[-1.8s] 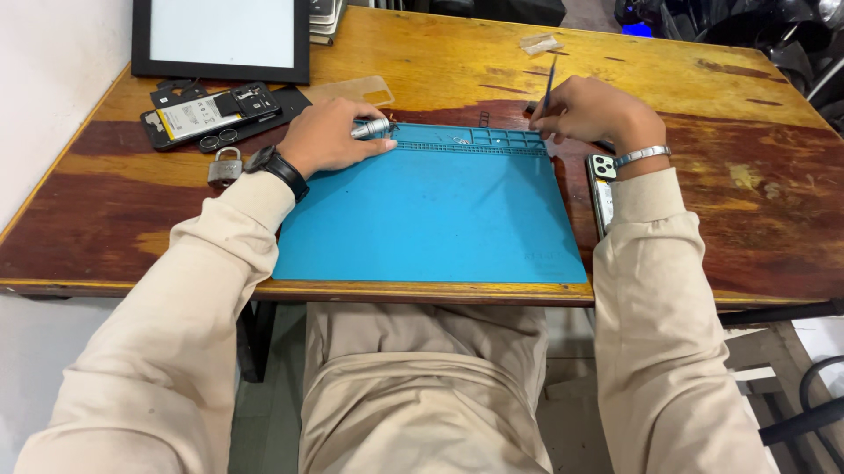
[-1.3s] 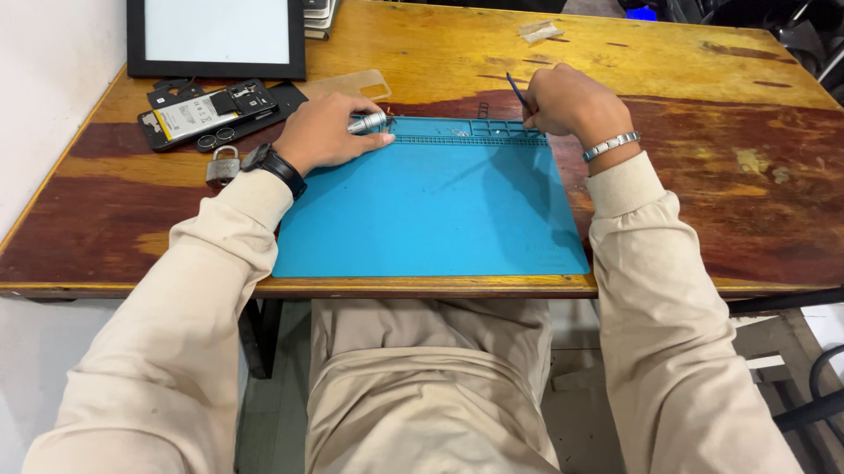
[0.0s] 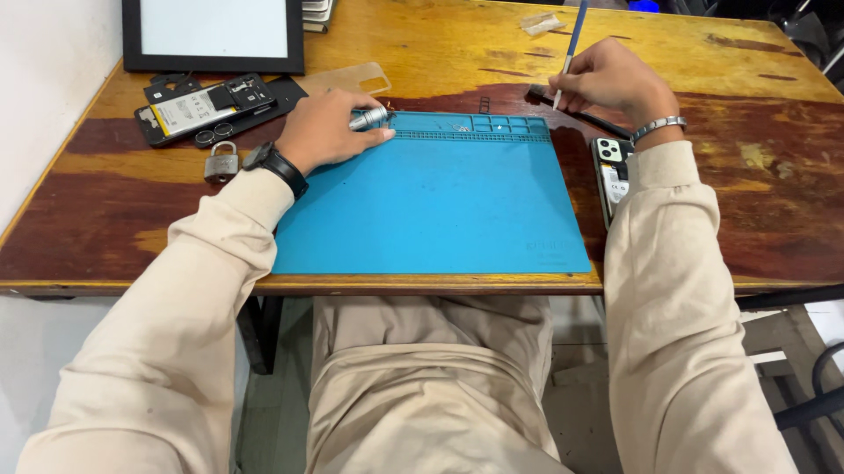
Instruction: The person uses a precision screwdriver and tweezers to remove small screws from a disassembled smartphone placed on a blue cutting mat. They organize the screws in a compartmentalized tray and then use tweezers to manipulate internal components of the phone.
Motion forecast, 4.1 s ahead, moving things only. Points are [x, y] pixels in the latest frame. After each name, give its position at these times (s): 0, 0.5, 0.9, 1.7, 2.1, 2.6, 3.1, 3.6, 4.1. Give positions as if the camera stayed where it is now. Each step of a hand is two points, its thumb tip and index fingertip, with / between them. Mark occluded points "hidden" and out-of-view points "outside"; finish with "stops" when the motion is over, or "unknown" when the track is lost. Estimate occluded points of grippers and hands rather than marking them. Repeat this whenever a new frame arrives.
blue-handled tweezers: [571, 50] [542, 62] [526, 75] [509, 73] [533, 62] [573, 64] [552, 67] [536, 76] [531, 72]
right hand: [554, 77]/[553, 90] [522, 92]/[522, 94] [522, 106]/[526, 98] [508, 101]/[527, 112] [521, 88]/[526, 99] [545, 89]/[544, 97] [521, 98]/[536, 104] [511, 91]/[520, 107] [509, 98]/[534, 115]

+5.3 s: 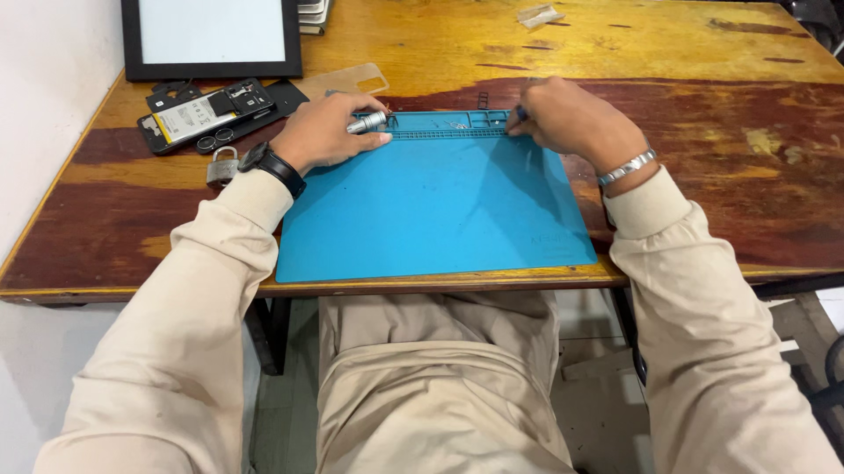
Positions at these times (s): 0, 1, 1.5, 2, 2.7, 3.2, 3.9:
silver precision screwdriver: [367, 122] [395, 126] [410, 141] [405, 141] [396, 141] [392, 140] [390, 148]
blue-handled tweezers: [520, 115] [513, 98] [476, 88] [507, 75] [558, 77] [557, 95] [535, 100]
left hand: [387, 144]/[380, 115] [399, 137]/[391, 121] [414, 150]/[405, 138] [409, 147]/[403, 137] [417, 152]/[416, 136] [413, 154]/[416, 138] [407, 160]/[408, 142]
right hand: [518, 128]/[512, 125] [518, 112]/[514, 106] [497, 113]/[491, 105] [506, 103]/[511, 108] [531, 93]/[532, 94] [524, 104]/[521, 104] [505, 112]/[503, 110]

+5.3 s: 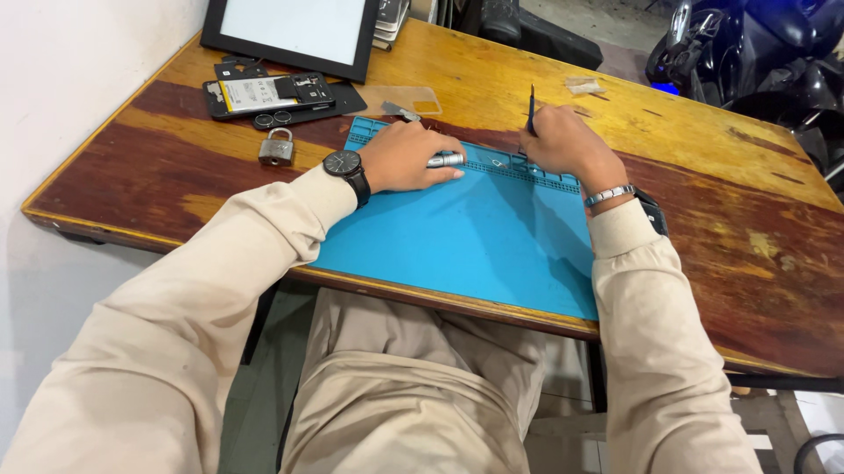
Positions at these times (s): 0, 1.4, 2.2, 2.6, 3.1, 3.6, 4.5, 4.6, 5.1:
silver precision screwdriver: [444, 159] [445, 159] [445, 156] [444, 159] [443, 158] [445, 156] [422, 124] [414, 121] [421, 143]
blue-handled tweezers: [531, 121] [555, 134] [536, 137] [524, 130] [556, 121] [538, 123] [553, 136] [556, 134] [578, 121]
left hand: [457, 176]/[459, 161] [459, 176]/[462, 158] [459, 176]/[450, 146] [460, 179]/[447, 144] [460, 177]/[448, 150] [461, 178]/[450, 148] [435, 141]/[431, 121] [429, 136]/[422, 121] [435, 164]/[428, 133]
right hand: [523, 134]/[539, 145] [533, 144]/[528, 144] [514, 148]/[512, 144] [512, 141]/[521, 151] [531, 129]/[523, 143] [521, 132]/[528, 149] [526, 145]/[523, 143] [530, 146]/[529, 140] [551, 131]/[554, 137]

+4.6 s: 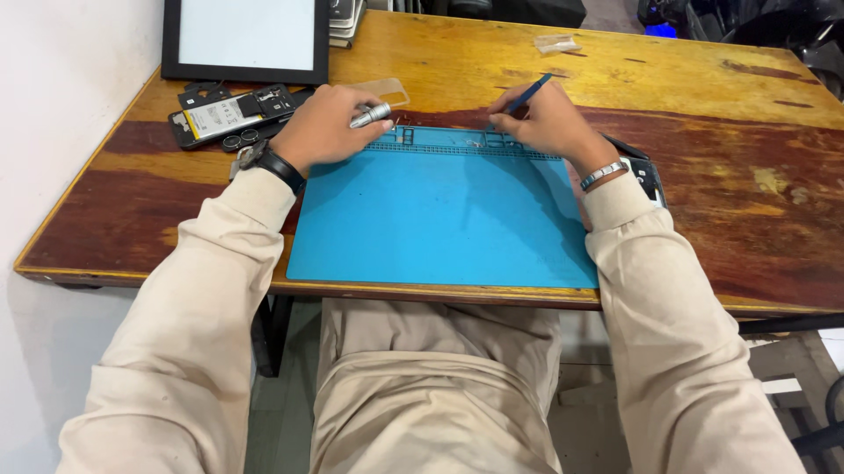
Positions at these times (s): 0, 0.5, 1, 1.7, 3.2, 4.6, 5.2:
silver precision screwdriver: [371, 115] [383, 135] [383, 136] [383, 136] [383, 136] [377, 124] [364, 108]
blue-handled tweezers: [518, 101] [538, 84] [525, 84] [515, 92] [516, 89] [515, 104] [514, 107]
left hand: [388, 127]/[380, 113] [400, 154]/[389, 123] [402, 155]/[389, 123] [400, 157]/[389, 122] [402, 159]/[388, 125] [402, 130]/[382, 109] [383, 95]/[364, 125]
right hand: [494, 118]/[493, 112] [513, 99]/[518, 105] [501, 102]/[507, 104] [498, 112]/[504, 115] [497, 103]/[497, 116] [515, 116]/[516, 113] [509, 114]/[517, 117]

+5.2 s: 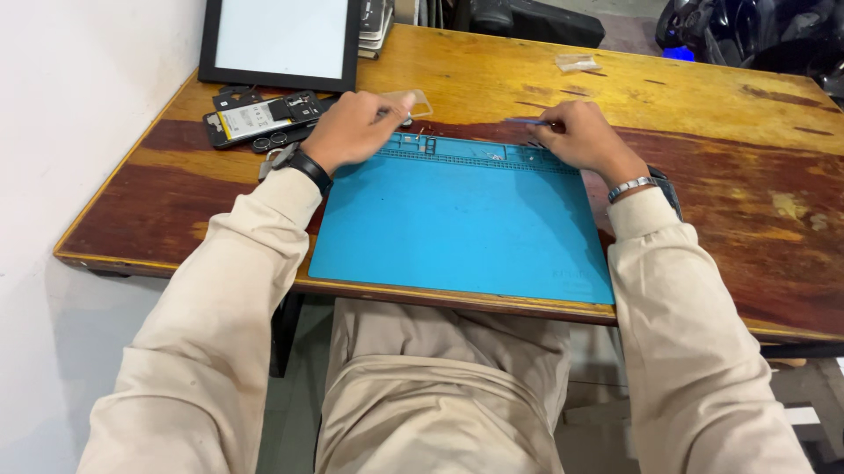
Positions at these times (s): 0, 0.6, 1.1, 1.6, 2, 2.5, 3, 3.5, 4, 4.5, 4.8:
silver precision screwdriver: [393, 116] [429, 140] [429, 151] [393, 129] [390, 130] [391, 131] [394, 123] [400, 132] [403, 145] stops
blue-handled tweezers: [538, 122] [536, 85] [478, 129] [454, 156] [506, 112] [545, 122] [535, 125] [504, 114] [535, 131] [538, 145] [538, 143]
small black SIM tray: [430, 145] [436, 157] [442, 168] [434, 171] hidden hidden hidden hidden hidden hidden hidden
left hand: [413, 105]/[391, 132] [439, 157]/[429, 146] [438, 174]/[445, 166] [398, 148]/[403, 140] [406, 147]/[404, 136] [406, 148]/[400, 131] [410, 134]/[401, 131] [407, 143]/[390, 146] [413, 160]/[407, 143] stops
right hand: [533, 129]/[540, 132] [528, 95]/[531, 103] [471, 139]/[474, 134] [445, 172]/[450, 160] [501, 129]/[507, 124] [544, 134]/[542, 122] [532, 136]/[541, 125] [493, 121]/[494, 124] [529, 132]/[511, 131] [550, 146]/[530, 142] [546, 140]/[528, 138]

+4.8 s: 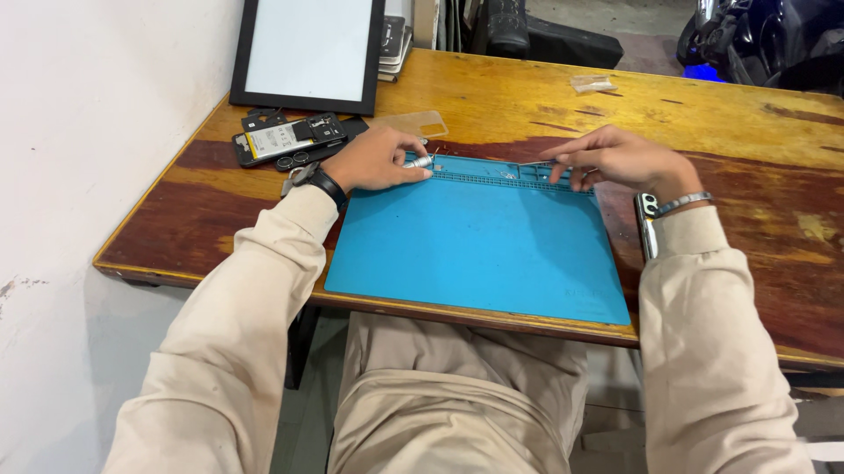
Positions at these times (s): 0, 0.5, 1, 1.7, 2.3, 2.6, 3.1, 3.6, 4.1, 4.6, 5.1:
blue-handled tweezers: [551, 162] [522, 159] [499, 160] [516, 162] [526, 164] [510, 163] [507, 160] [503, 159] [483, 164] [499, 165] [485, 165]
left hand: [426, 177]/[421, 162] [424, 174]/[421, 155] [426, 171]/[423, 154] [422, 175]/[426, 155] [419, 170]/[442, 150] [423, 173]/[432, 151] [419, 169]/[433, 153] [418, 169]/[431, 148] [419, 167]/[430, 150] stops
right hand: [560, 159]/[542, 156] [528, 160]/[508, 154] [508, 153]/[489, 154] [525, 180]/[513, 160] [538, 163]/[533, 159] [514, 166]/[507, 163] [513, 164]/[508, 159] [510, 164]/[507, 159] [488, 170]/[487, 162] [503, 168]/[499, 161] [483, 168]/[482, 161]

